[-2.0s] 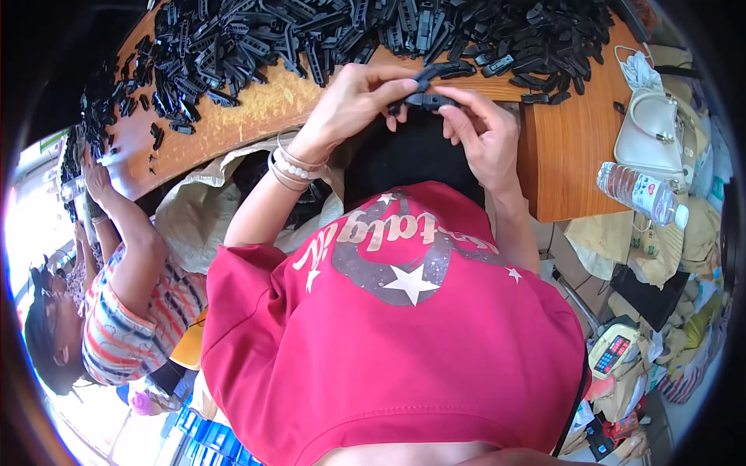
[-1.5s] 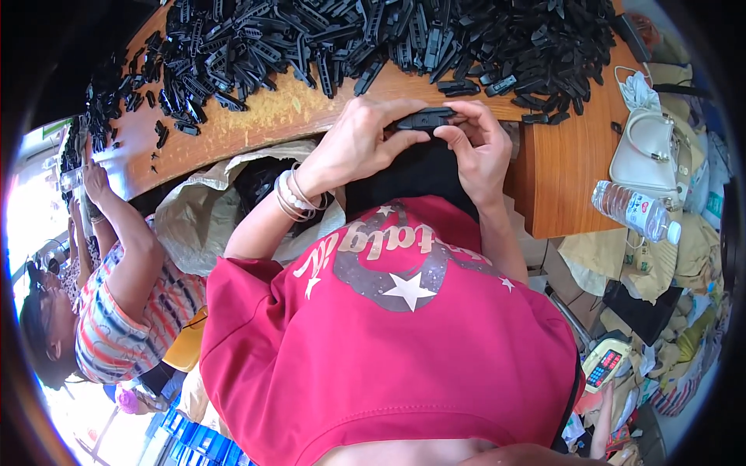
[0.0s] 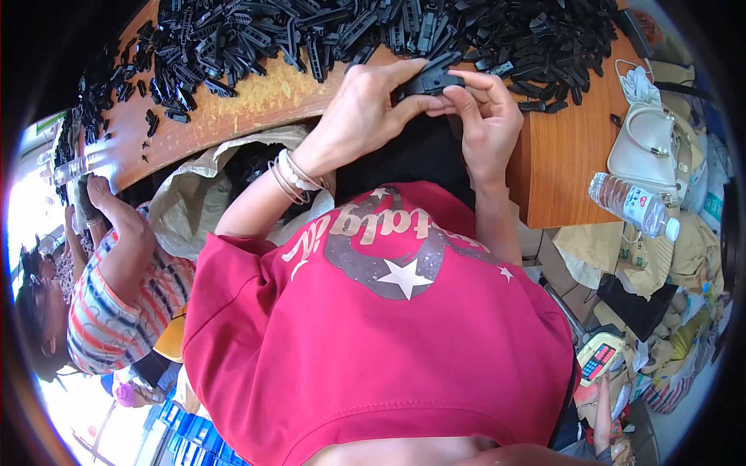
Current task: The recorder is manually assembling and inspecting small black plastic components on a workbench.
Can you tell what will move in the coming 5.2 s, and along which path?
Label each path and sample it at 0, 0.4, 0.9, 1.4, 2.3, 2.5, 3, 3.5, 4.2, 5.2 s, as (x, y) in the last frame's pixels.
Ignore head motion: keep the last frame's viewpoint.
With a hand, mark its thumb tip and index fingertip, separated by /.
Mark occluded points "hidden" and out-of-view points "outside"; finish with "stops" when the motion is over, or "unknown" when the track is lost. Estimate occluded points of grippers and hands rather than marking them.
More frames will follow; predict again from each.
long black plastic clip lever: (429, 69) (423, 85) hidden hidden hidden hidden hidden hidden hidden hidden
short black plastic clip piece: (437, 83) (425, 97) hidden hidden hidden hidden hidden hidden hidden hidden
short black plastic clip piece: hidden hidden (451, 76) (418, 73) hidden hidden hidden hidden hidden hidden
long black plastic clip lever: hidden hidden hidden (373, 31) (364, 74) (358, 61) (372, 90) hidden hidden hidden
short black plastic clip piece: hidden hidden hidden hidden (526, 107) (528, 119) (415, 104) (428, 83) (323, 137) hidden
long black plastic clip lever: hidden hidden hidden hidden hidden (374, 11) (403, 48) (426, 70) (315, 130) hidden
left hand: (432, 97)/(431, 60) (417, 116)/(420, 81) (280, 130)/(276, 124) (371, 44)/(367, 27) (375, 20)/(381, 48) (395, 8)/(377, 10) (417, 51)/(406, 43) (409, 70)/(412, 78) (324, 152)/(320, 123) (363, 78)/(353, 71)
right hand: (452, 87)/(456, 71) (435, 99)/(449, 79) (446, 77)/(460, 66) (433, 77)/(431, 63) (516, 113)/(527, 99) (526, 117)/(535, 108) (435, 106)/(431, 88) (435, 95)/(441, 80) (505, 92)/(505, 86) (510, 99)/(518, 88)

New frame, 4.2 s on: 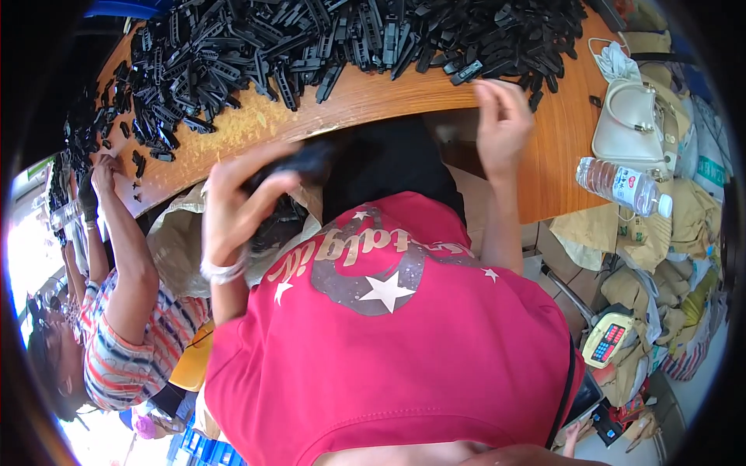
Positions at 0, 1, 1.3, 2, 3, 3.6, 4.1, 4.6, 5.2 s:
long black plastic clip lever: hidden (338, 86) (380, 101) (403, 108) hidden hidden hidden hidden hidden
short black plastic clip piece: hidden (490, 93) (434, 106) (407, 117) hidden hidden hidden hidden hidden
long black plastic clip lever: hidden hidden hidden hidden (324, 53) (385, 88) (307, 137) hidden hidden
short black plastic clip piece: hidden hidden hidden hidden (440, 89) (388, 103) (321, 140) hidden hidden
left hand: (303, 182)/(296, 153) (336, 98)/(325, 92) (381, 92)/(381, 91) (410, 131)/(408, 100) (326, 67)/(311, 47) (386, 117)/(385, 82) (311, 150)/(319, 130) (260, 124)/(257, 126) (293, 113)/(297, 102)
right hand: (479, 92)/(478, 86) (487, 97)/(493, 85) (440, 119)/(444, 98) (423, 121)/(431, 96) (447, 98)/(442, 82) (409, 99)/(415, 75) (473, 84)/(468, 77) (491, 84)/(495, 76) (479, 93)/(486, 76)

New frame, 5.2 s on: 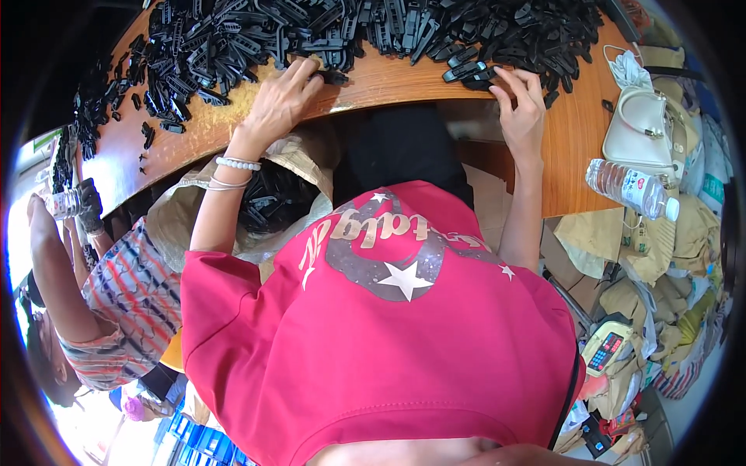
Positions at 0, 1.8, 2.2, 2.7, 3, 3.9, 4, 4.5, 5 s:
long black plastic clip lever: (326, 77) (425, 86) (427, 89) (406, 99) hidden hidden hidden hidden hidden
short black plastic clip piece: (481, 77) (432, 102) (431, 101) (416, 105) hidden hidden hidden hidden hidden
long black plastic clip lever: hidden hidden hidden hidden (326, 45) (406, 89) (411, 94) (416, 88) (381, 124)
short black plastic clip piece: hidden (465, 80) (465, 80) (465, 80) (467, 86) (434, 91) (425, 108) (417, 103) (386, 133)
left hand: (310, 92)/(315, 81) (417, 89)/(423, 92) (428, 116)/(424, 85) (418, 106)/(418, 101) (324, 50)/(319, 63) (391, 74)/(416, 67) (400, 83)/(413, 68) (413, 121)/(406, 86) (383, 155)/(368, 122)
right hand: (495, 87)/(502, 72) (448, 106)/(447, 94) (444, 109)/(447, 93) (442, 106)/(447, 88) (468, 91)/(476, 81) (448, 95)/(438, 81) (444, 108)/(438, 94) (432, 113)/(440, 95) (408, 146)/(407, 109)

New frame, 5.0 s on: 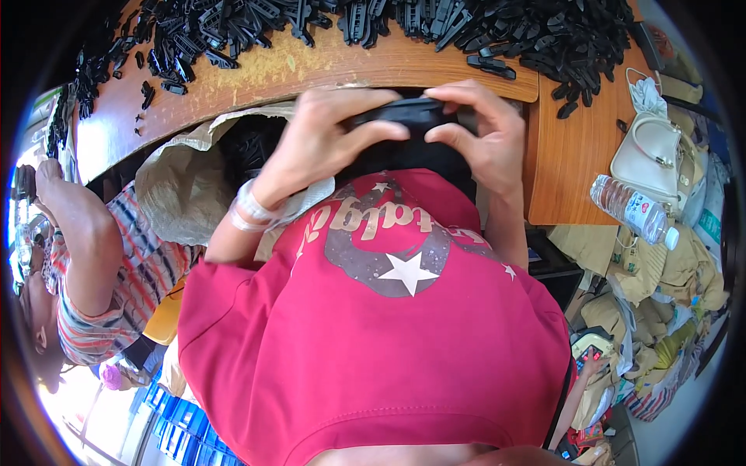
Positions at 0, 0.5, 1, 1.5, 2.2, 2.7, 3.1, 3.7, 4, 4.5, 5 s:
long black plastic clip lever: hidden hidden (364, 36) (426, 71) (426, 82) hidden hidden hidden hidden hidden hidden
short black plastic clip piece: hidden (495, 69) (500, 89) (461, 91) (434, 93) hidden hidden hidden hidden hidden hidden
long black plastic clip lever: hidden hidden hidden hidden hidden outside (346, 2) (425, 42) (435, 46) (443, 66) hidden
short black plastic clip piece: hidden hidden (479, 64) (479, 64) (479, 64) (478, 70) (482, 66) (437, 63) (443, 61) (445, 77) hidden
left hand: (400, 140)/(388, 103) (318, 54)/(324, 34) (348, 54)/(361, 41) (435, 63)/(435, 64) (442, 103)/(442, 73) outside outside (416, 51)/(418, 46) (425, 58)/(424, 53) (439, 98)/(436, 64) (240, 185)/(229, 166)
right hand: (427, 134)/(432, 96) (495, 76)/(507, 69) (500, 97)/(512, 79) (471, 98)/(469, 77) (451, 91)/(461, 74) (473, 78)/(485, 72) (480, 73)/(484, 62) (455, 67)/(451, 47) (455, 71)/(460, 53) (450, 85)/(464, 61) (506, 59)/(504, 49)

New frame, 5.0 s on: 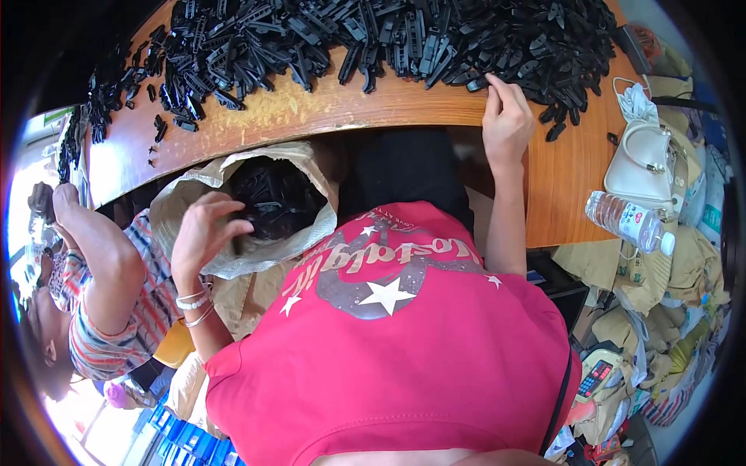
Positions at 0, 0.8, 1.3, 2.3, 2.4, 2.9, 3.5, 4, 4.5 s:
long black plastic clip lever: hidden (350, 66) (411, 85) hidden hidden hidden hidden hidden hidden
short black plastic clip piece: (479, 83) (459, 103) (420, 100) hidden hidden hidden hidden hidden hidden
long black plastic clip lever: hidden hidden hidden (341, 56) (361, 32) (338, 42) (430, 90) (430, 107) hidden
short black plastic clip piece: hidden hidden hidden (462, 81) (460, 85) (455, 96) (438, 111) (429, 116) hidden
left hand: (248, 219)/(238, 201) (338, 78)/(354, 52) (415, 106)/(417, 86) (362, 18)/(357, 39) (383, 27)/(370, 30) (359, 38)/(344, 46) (425, 94)/(425, 97) (427, 137)/(428, 103) (271, 202)/(264, 187)
right hand: (492, 89)/(489, 79) (463, 114)/(470, 101) (432, 113)/(431, 95) (467, 94)/(475, 80) (466, 96)/(476, 80) (461, 103)/(472, 96) (454, 118)/(456, 104) (438, 125)/(449, 103) (474, 89)/(484, 79)

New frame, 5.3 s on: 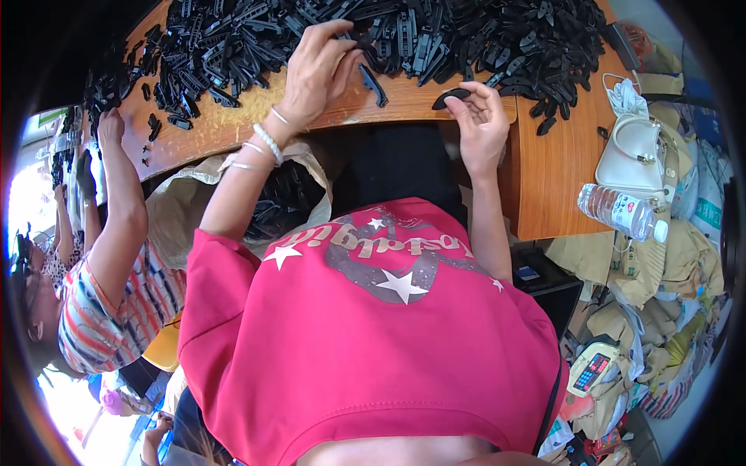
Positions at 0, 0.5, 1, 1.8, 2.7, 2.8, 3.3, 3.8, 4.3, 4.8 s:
long black plastic clip lever: (347, 40) (410, 81) (420, 99) hidden hidden hidden hidden hidden hidden hidden
short black plastic clip piece: (451, 98) (417, 97) (417, 109) hidden hidden hidden hidden hidden hidden hidden
long black plastic clip lever: (373, 85) (373, 85) (373, 85) (357, 81) (400, 104) (405, 105) (273, 197) hidden hidden hidden
short black plastic clip piece: hidden hidden hidden (454, 92) (408, 114) (410, 114) (281, 205) hidden hidden hidden
long black plastic clip lever: hidden hidden hidden hidden hidden hidden hidden (357, 51) (387, 89) (404, 94)
short black plastic clip piece: hidden hidden hidden hidden hidden hidden (486, 86) (455, 86) (407, 102) (407, 106)
left hand: (354, 54)/(352, 42) (401, 88)/(407, 84) (402, 121)/(410, 93) (382, 95)/(367, 80) (403, 127)/(402, 97) (405, 129)/(402, 101) (272, 206)/(266, 193) (366, 54)/(352, 60) (380, 88)/(385, 91) (402, 117)/(408, 92)
right hand: (452, 98)/(460, 85) (435, 100)/(437, 92) (428, 113)/(439, 91) (449, 94)/(459, 83) (421, 116)/(426, 86) (418, 119)/(422, 91) (492, 93)/(487, 80) (461, 87)/(464, 75) (418, 107)/(412, 94) (417, 106)/(426, 83)

